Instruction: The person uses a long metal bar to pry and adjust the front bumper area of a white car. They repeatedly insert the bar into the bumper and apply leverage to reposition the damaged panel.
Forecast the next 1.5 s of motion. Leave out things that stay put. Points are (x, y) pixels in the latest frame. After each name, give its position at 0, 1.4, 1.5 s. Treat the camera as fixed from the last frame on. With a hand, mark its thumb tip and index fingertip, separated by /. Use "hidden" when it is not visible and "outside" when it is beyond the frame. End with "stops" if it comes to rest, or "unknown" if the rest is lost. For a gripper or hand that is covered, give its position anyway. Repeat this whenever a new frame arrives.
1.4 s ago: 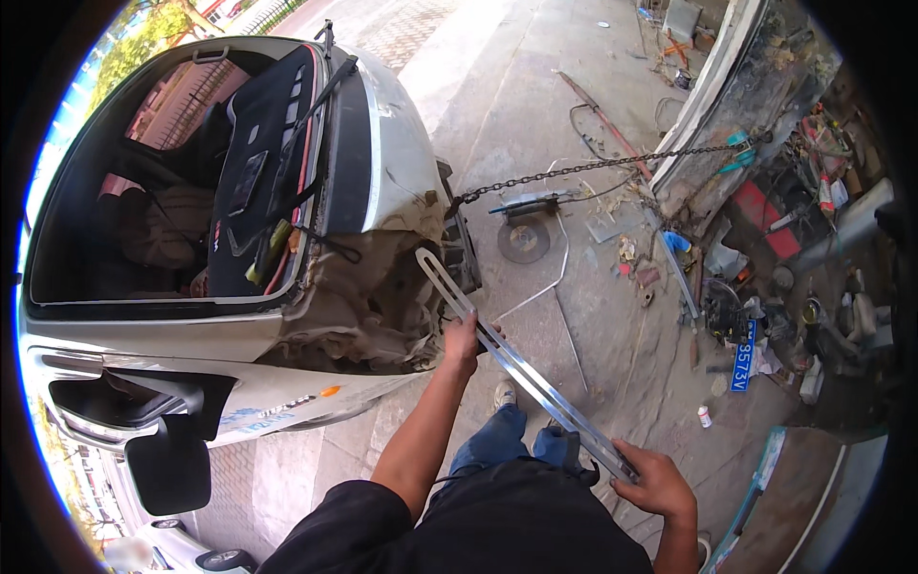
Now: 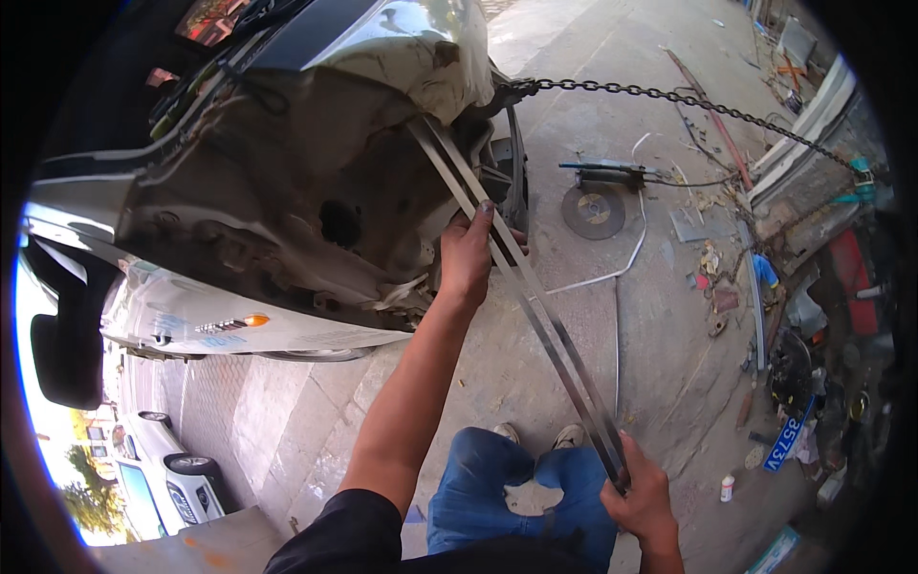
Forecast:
long slotted metal pry bar: (534, 301) (542, 269) (549, 280)
left hand: (485, 204)/(498, 221) (488, 157)/(497, 155) (492, 160)/(499, 153)
right hand: (610, 486)/(624, 436) (596, 393)/(611, 354) (605, 415)/(624, 372)

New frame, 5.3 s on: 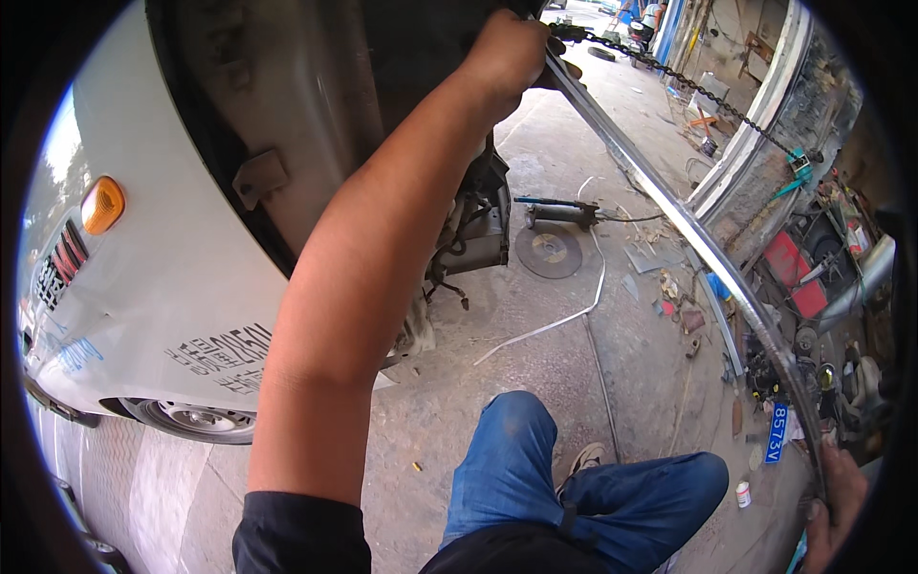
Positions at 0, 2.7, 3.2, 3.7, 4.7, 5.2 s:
long slotted metal pry bar: (686, 222) (763, 57) (751, 83) (696, 221) (551, 245) (524, 242)
left hand: (550, 31)/(555, 37) outside outside (523, 10)/(539, 21) (505, 40)/(517, 60) (498, 39)/(509, 77)

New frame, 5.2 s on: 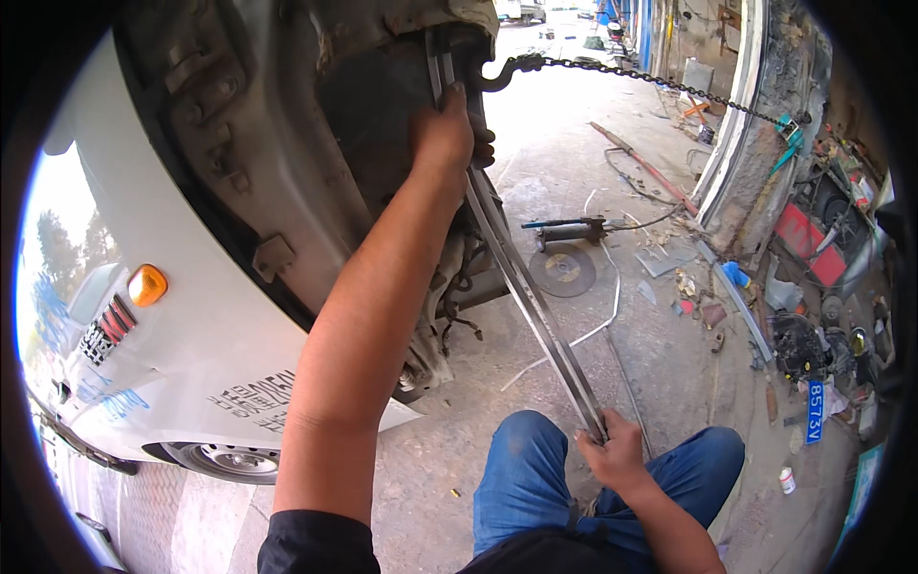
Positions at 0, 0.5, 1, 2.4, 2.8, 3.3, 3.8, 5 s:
long slotted metal pry bar: (514, 273) (498, 262) (523, 256) (698, 60) (703, 71) (711, 86) (671, 216) (513, 263)
left hand: (459, 88)/(477, 122) (466, 95)/(474, 126) (480, 105)/(485, 126) (521, 54)/(559, 54) (508, 49)/(555, 57) (508, 50)/(555, 65) (515, 80)/(539, 96) (466, 93)/(476, 127)
right hand: (579, 434)/(596, 434) (560, 423)/(576, 426) (612, 430)/(626, 423) unknown

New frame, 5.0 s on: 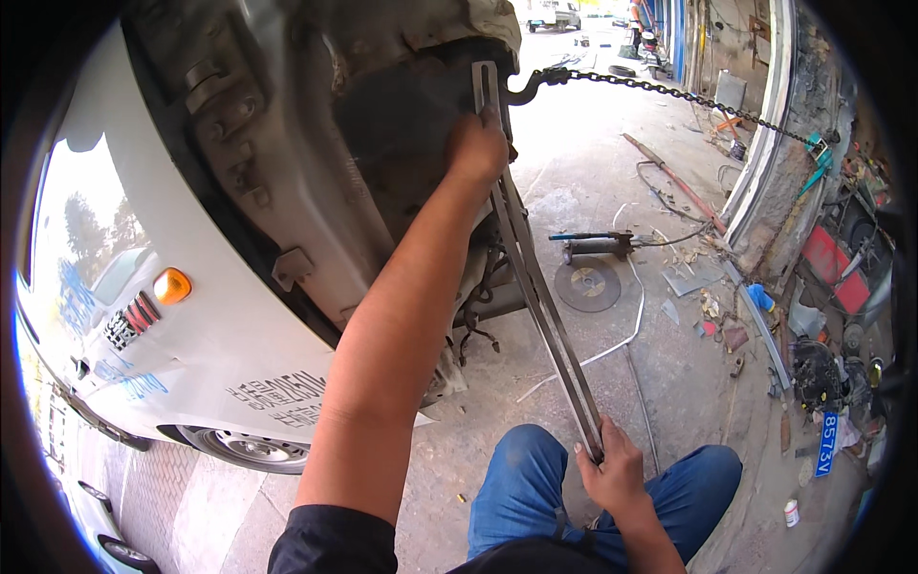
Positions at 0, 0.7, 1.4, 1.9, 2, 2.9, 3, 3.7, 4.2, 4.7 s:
long slotted metal pry bar: (531, 280) (570, 294) (525, 286) (508, 264) (508, 258) (558, 262) (644, 228) (653, 289) (556, 273) (523, 258)
left hand: (491, 107)/(501, 140) (495, 103)/(510, 121) (493, 106)/(501, 125) (486, 102)/(491, 112) (486, 102)/(490, 113) (573, 109)/(565, 142) (637, 204)/(614, 220) (589, 450)/(615, 424) (527, 130)/(512, 140) (490, 105)/(501, 119)
right hand: (584, 448)/(601, 414) (663, 519)/(690, 459) (561, 454)/(589, 418) (533, 413)/(556, 378) (537, 404)/(559, 370) (614, 360)/(588, 366) (624, 321)/(574, 328) (630, 314)/(630, 300) (548, 364)/(579, 312) (521, 333)/(546, 281)

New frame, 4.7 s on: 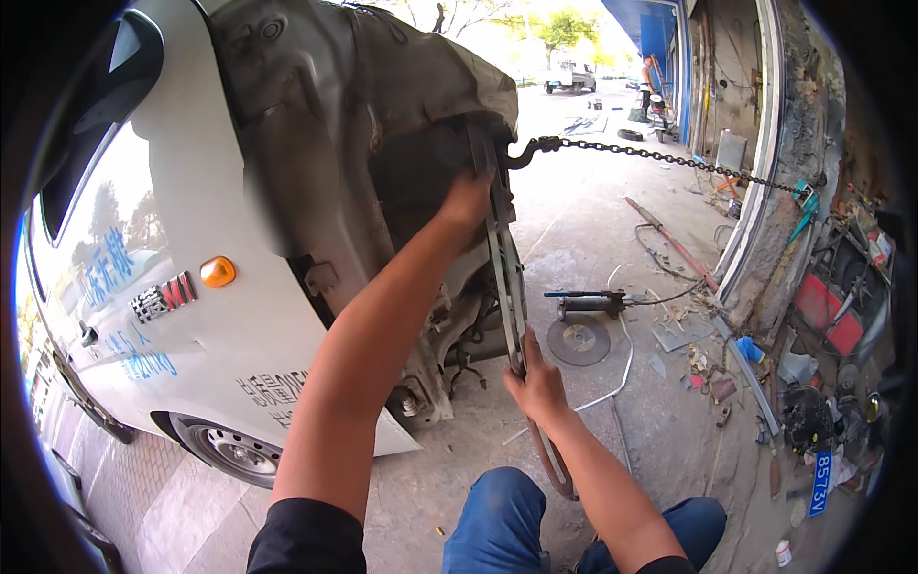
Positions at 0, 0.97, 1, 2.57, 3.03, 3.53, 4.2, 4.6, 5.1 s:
long slotted metal pry bar: (511, 301) (481, 271) (478, 267) (481, 270) (470, 264) (453, 263) (476, 267) (473, 264) (482, 262)
left hand: (492, 168)/(501, 181) (481, 156)/(486, 169) (480, 156)/(485, 170) (470, 154)/(463, 178) (454, 163)/(454, 183) (450, 166)/(453, 185) (430, 159)/(422, 186) (429, 162)/(447, 187) (435, 160)/(462, 189)
right hand: (507, 370)/(531, 324) (504, 392)/(510, 413) (503, 389)/(507, 412) (522, 393)/(525, 414) (508, 387)/(510, 407) (495, 382)/(499, 402) (534, 378)/(536, 397) (530, 362)/(531, 382) (540, 370)/(540, 394)

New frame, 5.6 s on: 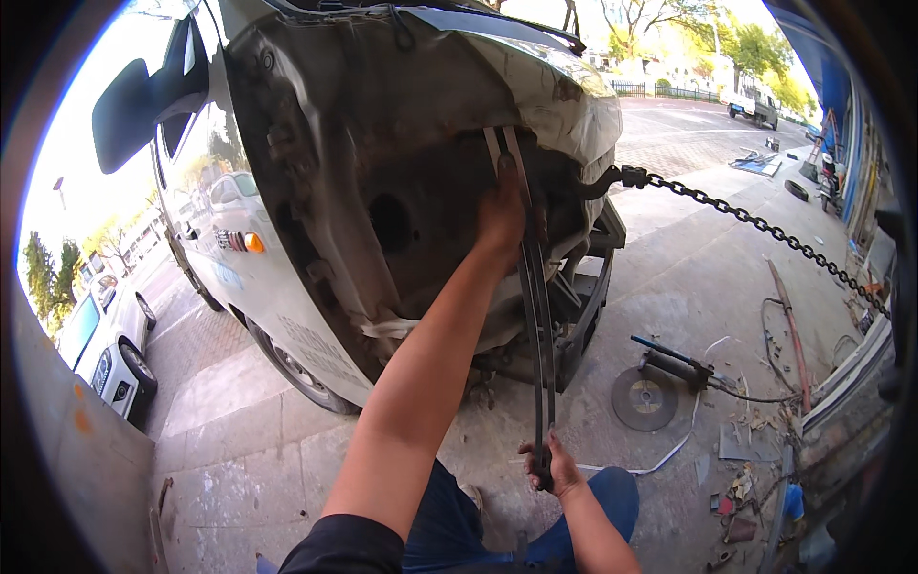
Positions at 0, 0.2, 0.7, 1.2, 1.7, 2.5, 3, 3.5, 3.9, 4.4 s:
long slotted metal pry bar: (538, 294) (541, 299) (583, 304) (544, 302) (557, 308) (506, 357) (456, 387) (446, 393) (446, 398) (471, 381)
left hand: (503, 158)/(532, 196) (514, 187)/(546, 224) (577, 210)/(582, 212) (548, 193)/(568, 186) (564, 198)/(569, 213) (529, 258)/(485, 234) (453, 318)/(439, 308) (441, 332)/(409, 312) (445, 345)/(411, 322) (443, 349)/(410, 329)
right hand: (551, 430)/(526, 449) (542, 445)/(528, 464) (570, 450)/(571, 457) (530, 432)/(542, 432) (523, 456)/(529, 453) (528, 465)/(525, 469) (550, 478)/(540, 490) (550, 473)/(540, 484) stops

